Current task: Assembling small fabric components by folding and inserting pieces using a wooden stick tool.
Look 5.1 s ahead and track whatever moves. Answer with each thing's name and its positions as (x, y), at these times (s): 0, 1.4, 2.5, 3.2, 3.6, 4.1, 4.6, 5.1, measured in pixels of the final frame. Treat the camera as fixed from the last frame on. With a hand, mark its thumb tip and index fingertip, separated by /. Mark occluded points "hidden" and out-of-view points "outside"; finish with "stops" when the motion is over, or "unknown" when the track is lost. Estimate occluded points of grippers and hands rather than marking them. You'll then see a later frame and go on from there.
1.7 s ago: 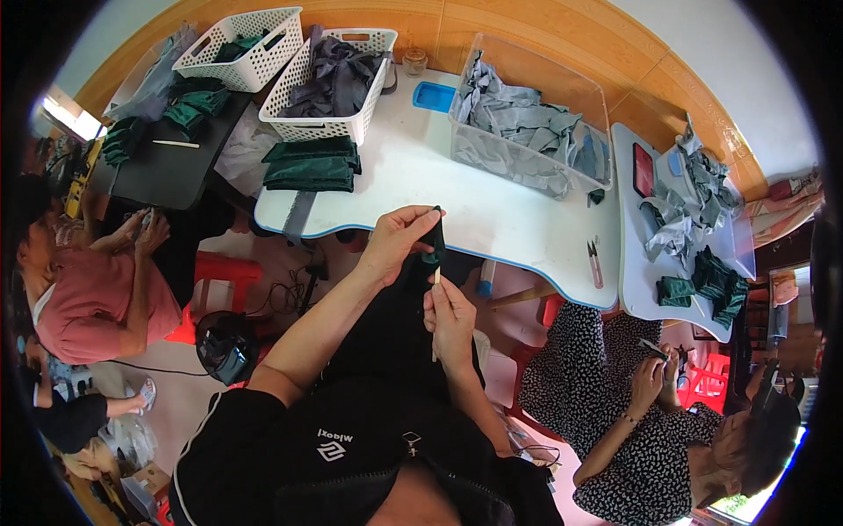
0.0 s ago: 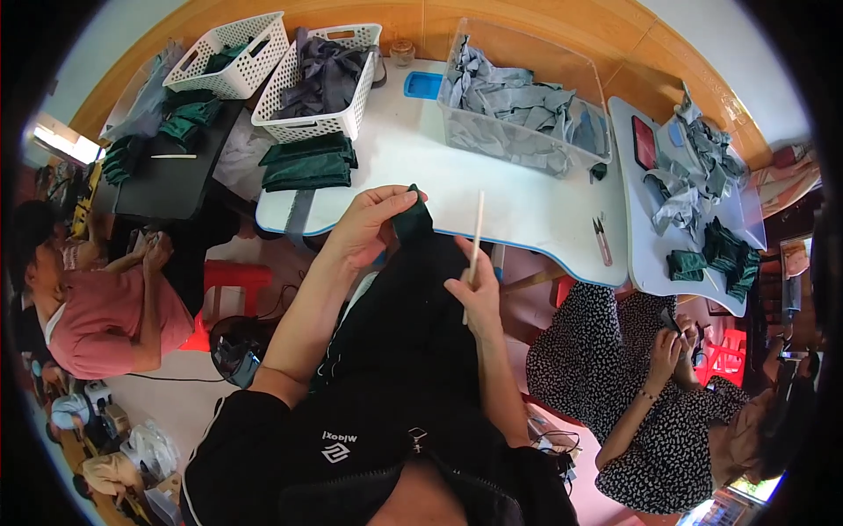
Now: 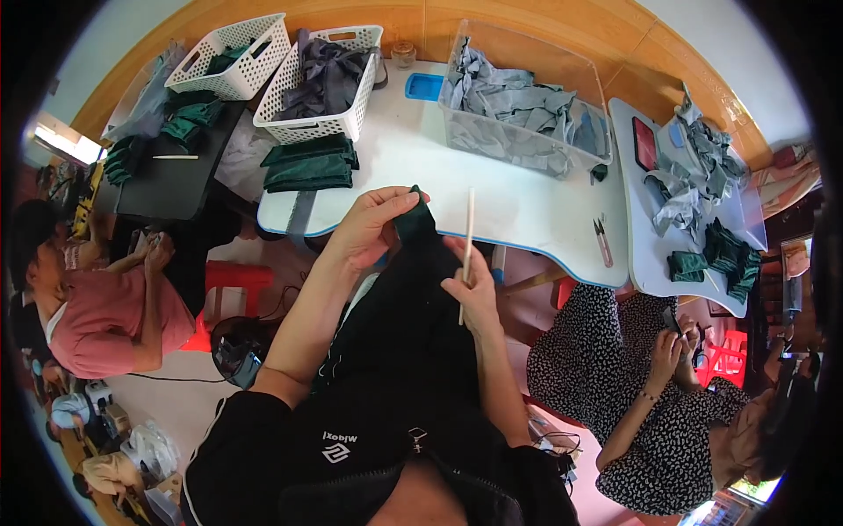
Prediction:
thin wooden stick: (466, 258) (441, 214) (341, 143) (475, 178) (499, 183) stops
dark green fabric strip: (416, 222) (368, 216) (297, 152) (305, 154) stops
left hand: (404, 212)/(416, 211) (247, 224)/(257, 217) (222, 153)/(224, 146) (279, 154)/(279, 140) (357, 201)/(357, 171) outside outside (169, 508)/outside
right hand: (439, 290)/(448, 265) (336, 232)/(333, 223) (286, 151)/(290, 139) (435, 174)/(434, 161) (523, 171)/(524, 159) (542, 211)/(543, 201) (445, 312)/(443, 303) (436, 342)/(435, 331)

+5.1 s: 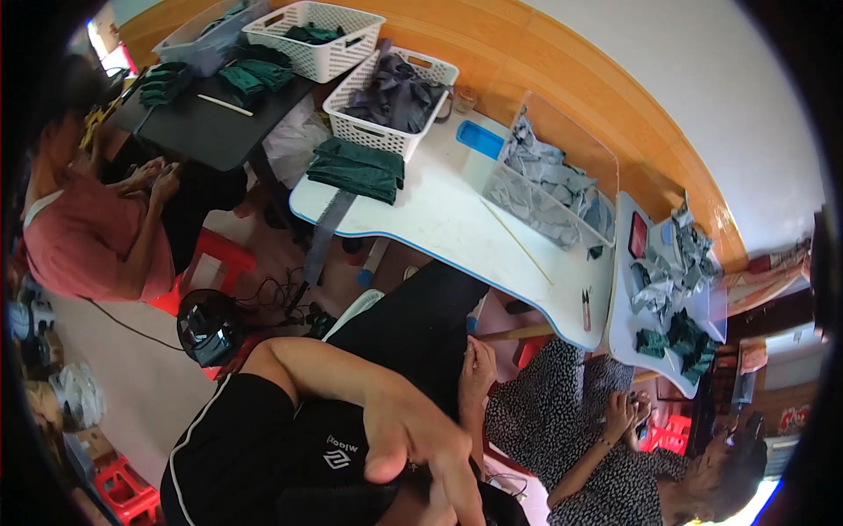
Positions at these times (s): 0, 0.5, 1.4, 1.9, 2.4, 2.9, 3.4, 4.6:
left hand: (351, 491)/outside (416, 336)/(423, 322) (482, 295)/(491, 283) (477, 287)/(486, 277) (478, 289)/(488, 279) (482, 287)/(492, 277) (479, 285)/(490, 274) (481, 282)/(493, 270)
right hand: (472, 360)/(473, 351) (481, 376)/(482, 369) (575, 130)/(576, 123) (566, 145)/(567, 140) (585, 165)/(587, 166) (567, 139)/(567, 149) (547, 172)/(553, 170) (581, 155)/(583, 153)

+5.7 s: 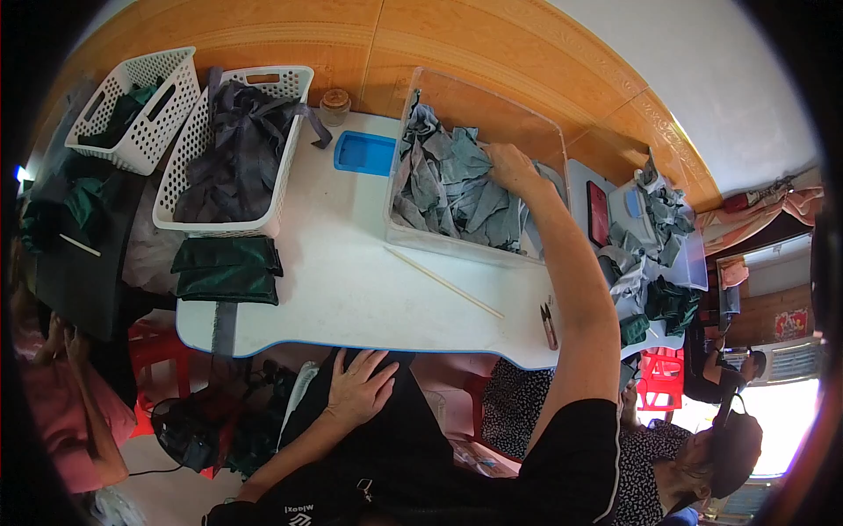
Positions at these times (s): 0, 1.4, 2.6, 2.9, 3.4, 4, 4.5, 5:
large bunch of grey fabric strips: hidden hidden hidden hidden hidden (504, 187) (482, 183) (484, 182)
right hand: (476, 181)/(479, 167) (511, 192)/(501, 185) (521, 207)/(526, 202) (522, 190)/(518, 191) (493, 222)/(507, 210) (522, 216)/(535, 199) (514, 171)/(514, 155) (499, 197)/(495, 185)

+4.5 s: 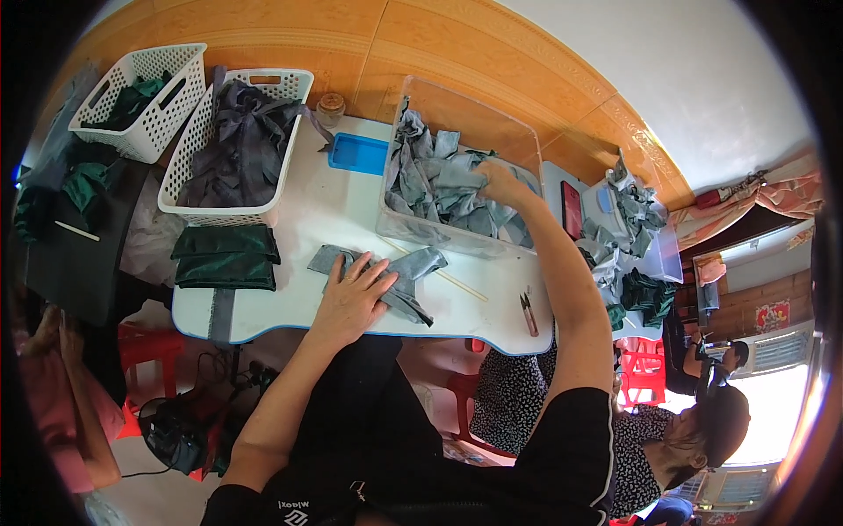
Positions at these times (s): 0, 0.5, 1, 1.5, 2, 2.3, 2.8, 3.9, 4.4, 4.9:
large bunch of grey fabric strips: (464, 180) (466, 180) (462, 175) (491, 205) (376, 275) (390, 281) (402, 281) stops
grey fabric sleeve, green inside: hidden hidden hidden hidden hidden hidden (410, 376) (380, 439) (406, 452) (428, 462)
left hand: (388, 324)/(392, 287) (390, 319)/(393, 281) (389, 319)/(392, 283) (389, 347)/(391, 312) (380, 390)/(381, 368) (394, 382)/(398, 369) (396, 392)/(398, 394) (370, 450)/(371, 441) outside outside
right hand: (494, 164)/(494, 150) (481, 188)/(477, 177) (463, 165)/(465, 147) (513, 288)/(526, 246) (426, 355)/(438, 326) (457, 388)/(466, 370) outside (454, 426)/(452, 413) (428, 491)/(422, 475) (437, 469)/(430, 458)

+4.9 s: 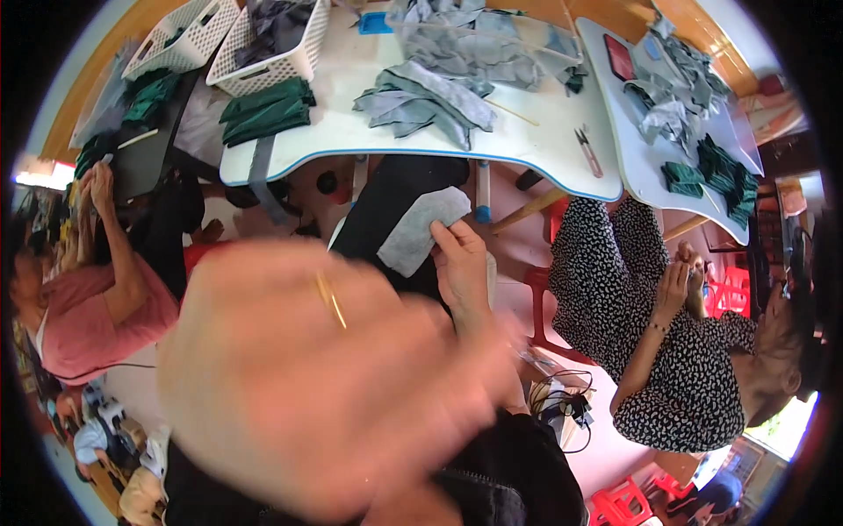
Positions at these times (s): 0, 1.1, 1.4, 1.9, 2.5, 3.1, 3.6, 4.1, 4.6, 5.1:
grey fabric sleeve, green inside: (423, 226) (440, 168) (427, 163) (450, 149) (475, 149) (457, 165) (463, 165) (473, 188) (458, 178) (456, 179)
left hand: (465, 399)/(501, 339) (418, 184)/(421, 187) (417, 172)/(418, 179) (432, 179)/(431, 179) (451, 174)/(451, 169) (441, 167)/(442, 176) (462, 180)/(462, 180) (472, 194)/(471, 193) (463, 188)/(461, 189) (450, 189)/(443, 178)
right hand: (434, 238)/(427, 223) (422, 203)/(430, 198) (425, 188)/(427, 190) (443, 184)/(443, 179) (471, 182)/(470, 171) (461, 189)/(457, 170) (467, 189)/(468, 177) (468, 201)/(466, 191) (460, 199)/(457, 182) (454, 203)/(454, 192)

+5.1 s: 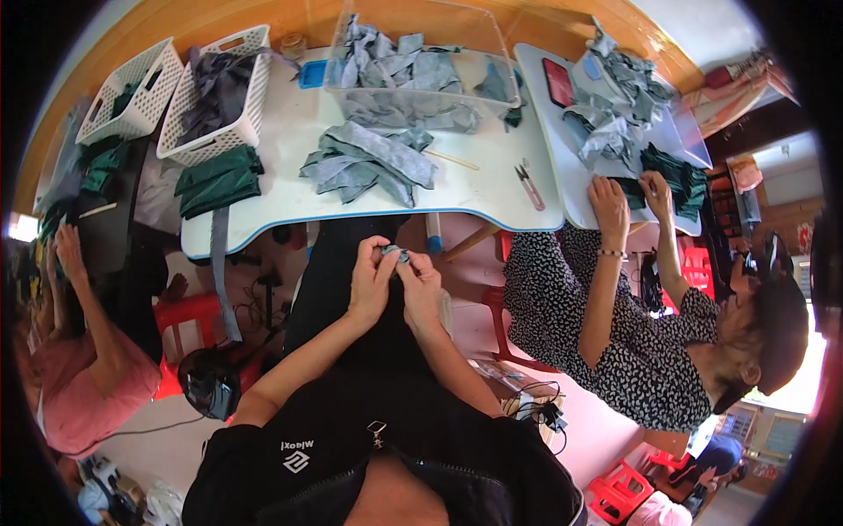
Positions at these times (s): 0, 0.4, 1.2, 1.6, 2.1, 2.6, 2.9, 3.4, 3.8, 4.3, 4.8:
grey fabric sleeve, green inside: (395, 255) (406, 270) (388, 283) (379, 282) (383, 262) (403, 272) (397, 243) (391, 249) (375, 255) (372, 254) (370, 262)
left hand: (390, 268)/(383, 256) (399, 275)/(396, 274) (406, 280)/(408, 279) (370, 285)/(374, 273) (355, 256)/(360, 251) (339, 278)/(337, 246) (364, 286)/(366, 274) (372, 289)/(372, 285) (372, 286)/(372, 289) (371, 278)/(369, 284) (370, 284)/(371, 280)
right hand: (396, 276)/(395, 266) (400, 291)/(396, 285) (410, 303)/(397, 315) (428, 291)/(386, 295) (382, 312)/(393, 279) (410, 292)/(393, 280) (409, 273)/(399, 264) (380, 284)/(386, 272) (382, 287)/(383, 276) stops

